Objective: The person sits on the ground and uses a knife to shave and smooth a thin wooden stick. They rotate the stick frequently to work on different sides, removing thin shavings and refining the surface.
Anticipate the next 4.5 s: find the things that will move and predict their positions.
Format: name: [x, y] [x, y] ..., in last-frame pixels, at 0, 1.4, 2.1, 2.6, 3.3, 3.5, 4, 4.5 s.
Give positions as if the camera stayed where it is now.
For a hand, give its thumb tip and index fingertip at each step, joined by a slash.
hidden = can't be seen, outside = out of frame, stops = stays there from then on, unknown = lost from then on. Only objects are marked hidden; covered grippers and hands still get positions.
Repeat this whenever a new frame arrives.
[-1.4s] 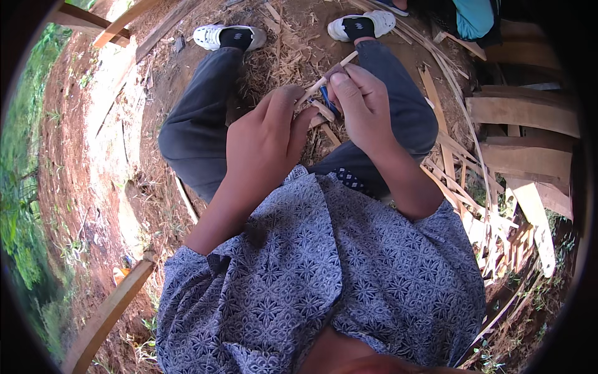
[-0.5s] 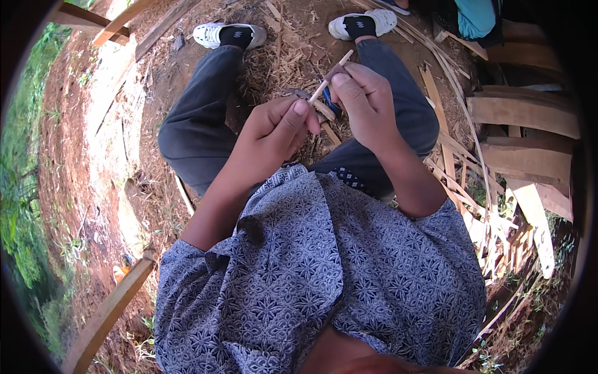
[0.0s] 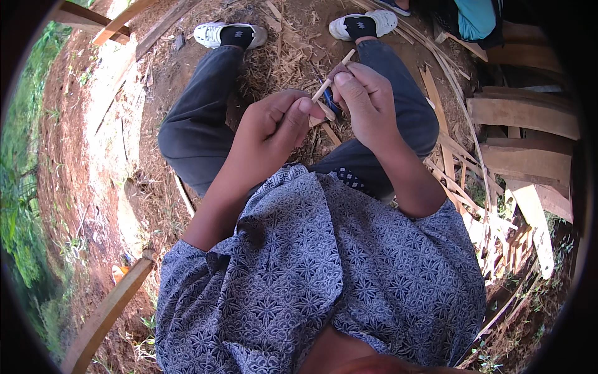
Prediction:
thin wooden stick: [316, 96] [323, 92] [310, 117] [321, 101] [317, 100] [311, 97] [319, 103] [317, 102]
small piece of brown sandpaper: [336, 71] [336, 74] [339, 76] [355, 65] [341, 72] [334, 67] [332, 64] [347, 73]
left hand: [317, 119]/[314, 116] [323, 109]/[321, 110] [314, 103]/[329, 128] [297, 119]/[302, 146] [290, 121]/[300, 150] [289, 123]/[299, 148] [300, 133]/[299, 140] [294, 127]/[300, 142]
right hand: [339, 75]/[328, 86] [338, 79]/[326, 86] [343, 81]/[329, 89] [352, 68]/[343, 78] [351, 80]/[327, 73] [355, 78]/[332, 42] [345, 76]/[328, 37] [349, 72]/[330, 69]

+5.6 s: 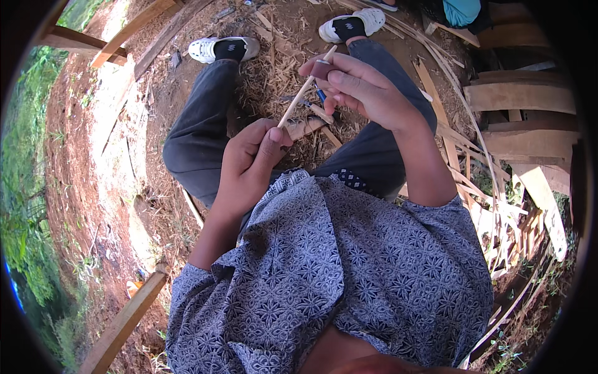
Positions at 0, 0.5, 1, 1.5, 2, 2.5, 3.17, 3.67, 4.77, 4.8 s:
thin wooden stick: [297, 99] [298, 97] [298, 83] [317, 99] [313, 97] [311, 80] [331, 77] [314, 60] [321, 71] [333, 71]
small piece of brown sandpaper: [321, 70] [319, 73] [293, 106] [343, 49] [339, 50] [308, 93] [358, 29] [307, 90] [325, 57] [343, 32]
left hand: [279, 129]/[288, 143] [278, 132]/[291, 146] [279, 118]/[298, 136] [295, 139]/[304, 162] [296, 133]/[307, 151] [284, 133]/[287, 156] [299, 125]/[303, 156] [287, 113]/[285, 154] [300, 130]/[301, 170] [304, 132]/[303, 172]
right hand: [330, 73]/[309, 72] [325, 77]/[314, 83] [303, 97]/[295, 102] [350, 49]/[337, 65] [343, 47]/[333, 60] [314, 95]/[308, 103] [347, 46]/[332, 54] [322, 76]/[308, 79] [335, 46]/[324, 56] [345, 34]/[332, 42]

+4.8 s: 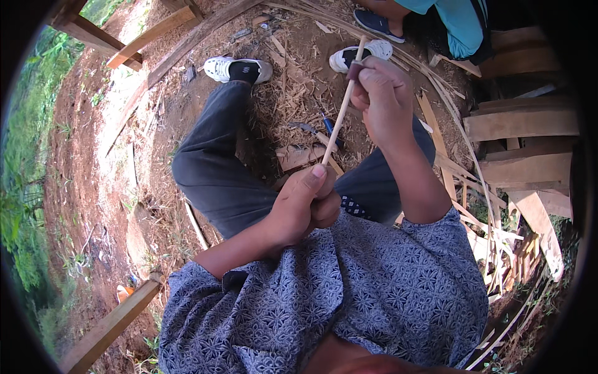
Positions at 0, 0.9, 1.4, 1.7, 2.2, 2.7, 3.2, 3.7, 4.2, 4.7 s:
thin wooden stick: [344, 107] [333, 93] [333, 95] [343, 111] [337, 113] [345, 101] [358, 107] [357, 110] [354, 112] [350, 108]
small piece of brown sandpaper: [355, 71] [330, 105] [328, 111] [366, 72] [364, 78] [339, 112] [390, 63] [386, 66] [377, 75] [363, 93]
left hand: [314, 160]/[311, 196] [311, 156]/[310, 188] [314, 158]/[314, 186] [318, 161]/[309, 176] [311, 157]/[309, 168] [313, 153]/[316, 162] [321, 157]/[324, 163] [319, 165]/[322, 168] [323, 168]/[328, 172] [320, 163]/[326, 165]
right hand: [357, 74]/[345, 80] [338, 100]/[329, 110] [338, 105]/[330, 121] [366, 78]/[352, 88] [368, 80]/[355, 85] [351, 103]/[340, 106] [393, 66]/[378, 71] [390, 66]/[377, 75] [382, 76]/[369, 83] [366, 95]/[354, 104]

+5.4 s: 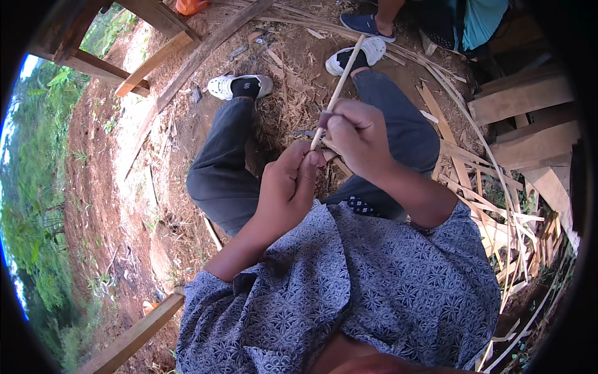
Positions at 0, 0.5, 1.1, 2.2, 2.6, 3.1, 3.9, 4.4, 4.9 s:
thin wooden stick: [336, 95] [352, 96] [340, 85] [345, 108] [324, 86] [326, 106] [336, 102] [346, 100] [356, 111]
small piece of brown sandpaper: [325, 120] [364, 69] [334, 106] [354, 69] [316, 122] [328, 93] [338, 85] [356, 66] [377, 48]
left hand: [312, 156]/[320, 160] [321, 152]/[328, 167] [321, 148]/[332, 164] [325, 170]/[321, 204] [301, 148]/[304, 183] [313, 159]/[313, 191] [322, 162]/[316, 189] [326, 166]/[325, 186] [334, 173]/[334, 191]
right hand: [333, 116]/[323, 127] [358, 79]/[346, 90] [340, 105]/[333, 114] [360, 68]/[351, 84] [321, 120]/[317, 130] [334, 93]/[329, 110] [346, 83]/[338, 100] [351, 81]/[337, 92] [356, 78]/[343, 84]

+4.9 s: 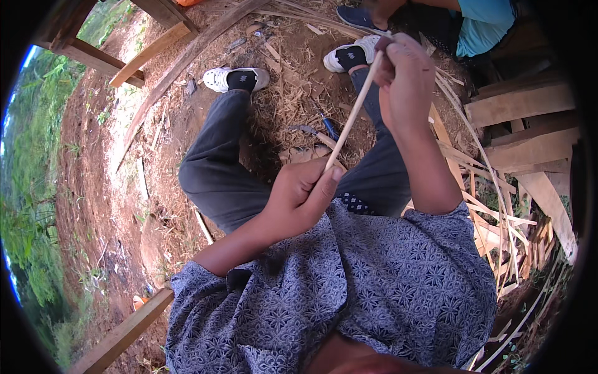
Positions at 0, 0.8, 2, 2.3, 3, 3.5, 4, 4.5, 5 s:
thin wooden stick: [358, 105] [344, 94] [316, 105] [329, 106] [313, 123] [320, 133] [312, 116] [314, 127] [313, 122]
small piece of brown sandpaper: [383, 44] [350, 77] [326, 79] [345, 60] [334, 103] [339, 104] [308, 142] [323, 99] [309, 146]
left hand: [333, 166]/[332, 184] [332, 151]/[325, 174] [311, 145]/[308, 164] [322, 157]/[324, 171] [286, 161]/[293, 154] [289, 166]/[283, 189] [288, 159]/[282, 186] [292, 168]/[285, 194] [290, 166]/[286, 193]
right hand: [360, 71]/[347, 77] [357, 80]/[343, 93] [330, 78]/[322, 84] [346, 58]/[340, 63] [337, 102]/[319, 106] [345, 90]/[324, 102] [297, 147]/[290, 151] [324, 98]/[306, 108] [304, 149]/[289, 147]

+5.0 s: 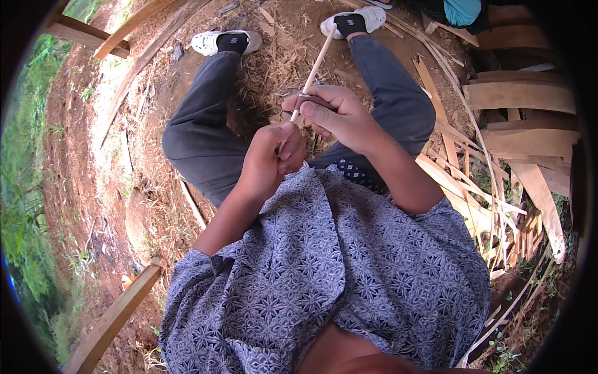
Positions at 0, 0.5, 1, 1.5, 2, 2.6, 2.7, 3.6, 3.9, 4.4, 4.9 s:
thin wooden stick: [313, 75] [317, 88] [309, 72] [319, 72] [316, 65] [312, 75] [301, 60] [324, 96] [324, 99] [324, 105] [323, 107]
small piece of brown sandpaper: [307, 101] [326, 72] [305, 90] [330, 45] [315, 74] [319, 45] [302, 86] [364, 50] [368, 52] [359, 41] [342, 58]
left hand: [285, 123]/[280, 154] [297, 125]/[290, 157] [291, 119]/[287, 154] [295, 118]/[289, 156] [293, 119]/[289, 158] [300, 122]/[301, 160] [289, 112]/[293, 151] [303, 137]/[307, 175] [303, 141]/[303, 181] [304, 142]/[305, 184] [300, 137]/[312, 177]
right hand: [302, 103]/[284, 103] [328, 71]/[307, 72] [313, 83]/[293, 87] [335, 49]/[308, 50] [318, 75]/[292, 82] [321, 46]/[296, 55] [305, 77]/[284, 85] [379, 42]/[356, 49] [389, 39]/[354, 34] [376, 39]/[344, 35] [348, 51]/[330, 50]

